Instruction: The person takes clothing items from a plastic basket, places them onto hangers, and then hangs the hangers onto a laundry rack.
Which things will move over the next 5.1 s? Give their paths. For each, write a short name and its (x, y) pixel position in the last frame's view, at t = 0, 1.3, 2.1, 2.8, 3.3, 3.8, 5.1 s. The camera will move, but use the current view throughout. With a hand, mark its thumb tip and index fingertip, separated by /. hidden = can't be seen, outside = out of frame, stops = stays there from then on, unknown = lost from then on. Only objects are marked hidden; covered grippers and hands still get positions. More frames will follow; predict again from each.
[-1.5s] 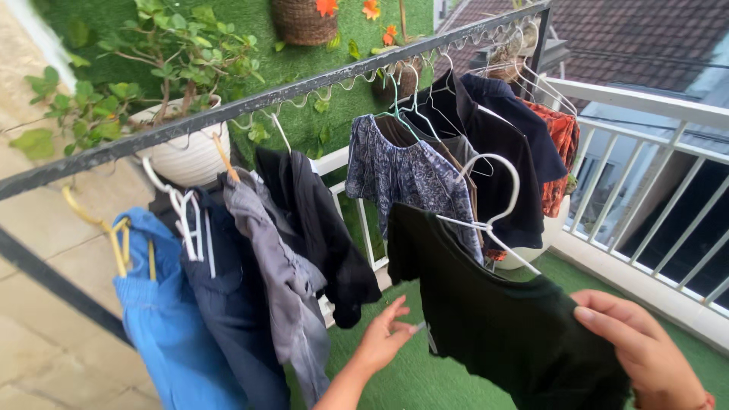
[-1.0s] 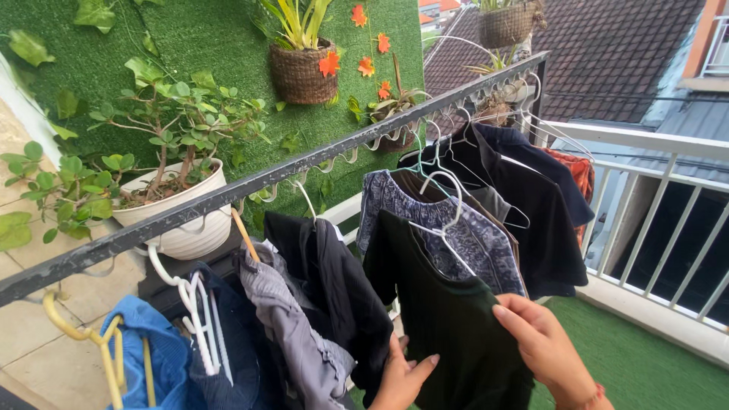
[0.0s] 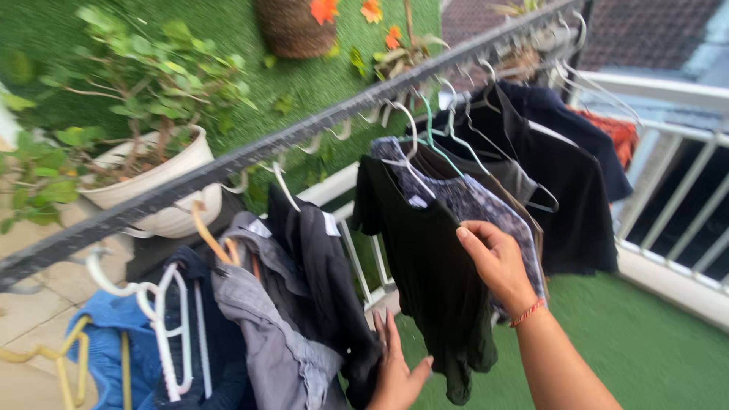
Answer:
dark green T-shirt: (431, 273) (466, 265) (435, 307) (470, 314) (496, 303) (496, 303) hidden
left hand: (428, 359)/(383, 311) outside/(512, 389) outside outside outside outside unknown
right hand: (461, 237)/(462, 231) outside/(609, 400) outside outside outside outside unknown

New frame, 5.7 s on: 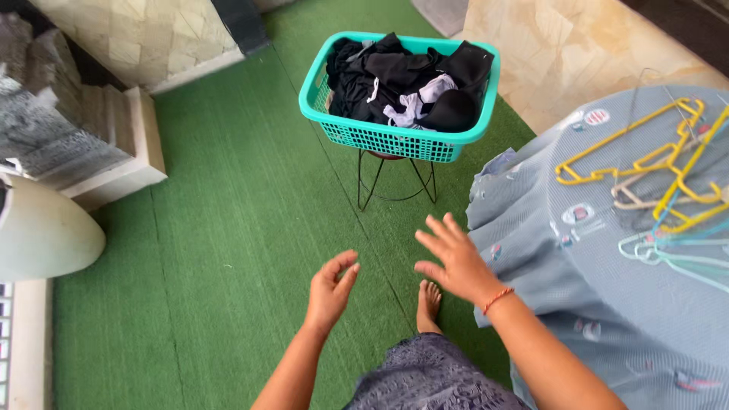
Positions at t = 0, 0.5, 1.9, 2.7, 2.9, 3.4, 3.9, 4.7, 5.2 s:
black shorts with white drawstring: (393, 74) (393, 74) (380, 59) (385, 74) (385, 72) (378, 67) (367, 58) (289, 50) (326, 116)
left hand: (355, 271)/(354, 260) (358, 164)/(356, 158) (348, 112)/(347, 110) (347, 94)/(354, 100) (357, 95)/(372, 110) (363, 94)/(373, 97) (346, 102)/(360, 95) (222, 85)/(249, 65) (270, 106)/(322, 69)
right hand: (418, 274)/(417, 239) (444, 151)/(448, 125) (408, 75)/(405, 77) (413, 120)/(409, 123) (392, 119)/(387, 122) (393, 117)/(393, 118) (392, 71)/(414, 55) (343, 145)/(338, 138) (411, 188)/(409, 183)

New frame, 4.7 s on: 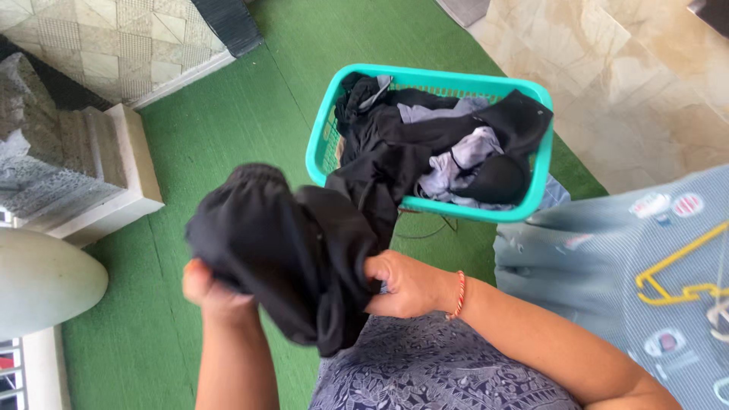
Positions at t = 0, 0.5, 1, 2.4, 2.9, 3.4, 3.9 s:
black shorts with white drawstring: (296, 251) (357, 335) outside outside outside outside outside
left hand: (201, 268)/(238, 204) (271, 355)/(348, 276) outside outside outside outside outside
right hand: (371, 308)/(363, 296) (470, 396)/(465, 379) outside outside outside outside outside

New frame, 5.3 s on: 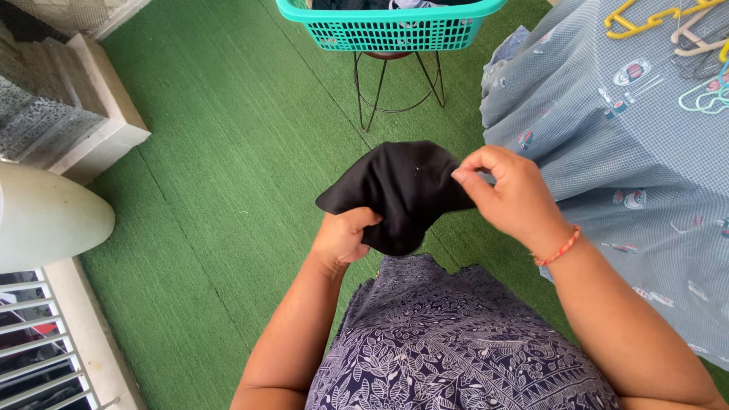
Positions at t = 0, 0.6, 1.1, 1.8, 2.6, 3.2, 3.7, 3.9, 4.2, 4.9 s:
black shorts with white drawstring: (399, 191) (391, 198) (389, 195) (403, 170) (468, 109) (444, 55) (443, 65) (448, 124) (444, 187) (382, 190)
left hand: (374, 219)/(388, 170) (381, 226)/(396, 170) (378, 223)/(394, 159) (426, 205)/(436, 160) (385, 141)/(377, 105) unknown
right hand: (458, 174)/(466, 175) (428, 184)/(432, 176) (448, 176)/(448, 170) (428, 167)/(445, 141) (558, 23)/(533, 9) outside unknown

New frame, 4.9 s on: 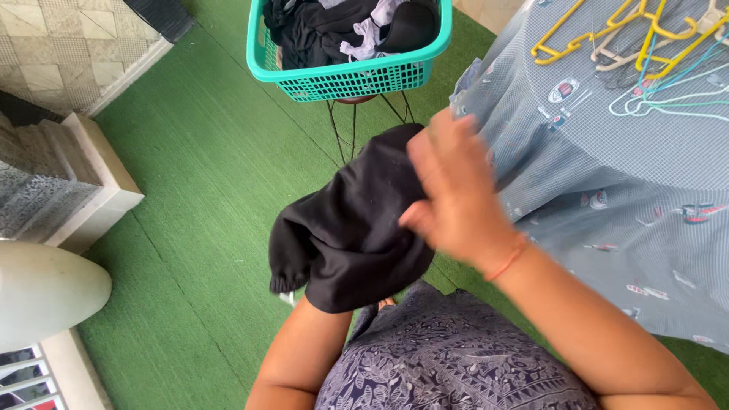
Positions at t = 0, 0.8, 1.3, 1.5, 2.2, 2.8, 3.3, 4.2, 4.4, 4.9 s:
black shorts with white drawstring: (353, 228) (354, 208) (360, 221) (365, 234) (365, 225) (368, 221) (357, 233) (359, 227) (349, 232) (357, 211)
left hand: (374, 200)/(400, 174) (348, 192)/(371, 160) (418, 202)/(425, 155) (439, 203)/(446, 159) (381, 200)/(402, 163) (379, 197)/(401, 160) (356, 183)/(379, 142) (374, 178)/(398, 131) (381, 169)/(405, 123) (346, 156)/(372, 117)
right hand: (413, 222)/(421, 162) (383, 240)/(375, 232) (372, 262)/(360, 248) (408, 192)/(408, 168) (406, 211)/(399, 199) (387, 258)/(385, 250) (390, 245)/(373, 203) (373, 288)/(371, 281) (372, 239)/(364, 224) (373, 251)/(365, 235)

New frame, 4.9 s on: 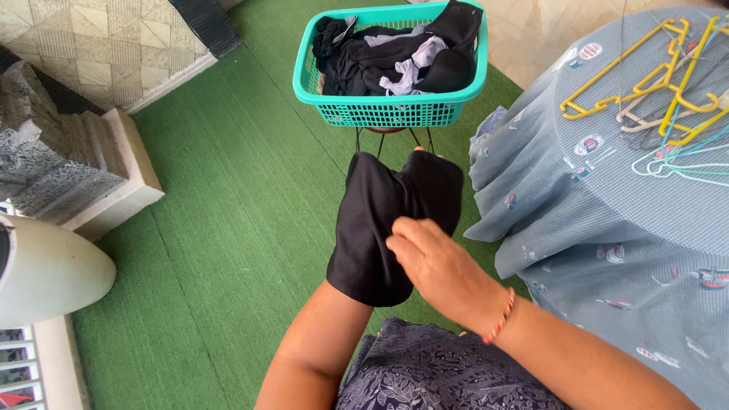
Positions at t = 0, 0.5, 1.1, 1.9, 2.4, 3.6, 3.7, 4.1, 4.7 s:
black shorts with white drawstring: (387, 222) (388, 218) (438, 226) (476, 201) (476, 204) (544, 69) (548, 64) (542, 53) (506, 56)
thin gray wire hanger: (638, 80) (638, 80) (638, 80) (638, 80) (638, 80) (648, 55) (647, 54) (687, 37) outside
left hand: (386, 170)/(411, 139) (388, 167)/(415, 138) (475, 225)/(483, 190) (457, 194)/(463, 168) (470, 161)/(471, 155) (548, 16)/(549, 7) (548, 13)/(550, 3) outside outside
right hand: (396, 262)/(389, 247) (397, 267)/(396, 250) (489, 171)/(451, 191) (477, 220)/(478, 193) (460, 235)/(478, 210) (607, 117)/(633, 110) (603, 122)/(628, 117) (629, 107)/(633, 101) (716, 90)/(716, 73)

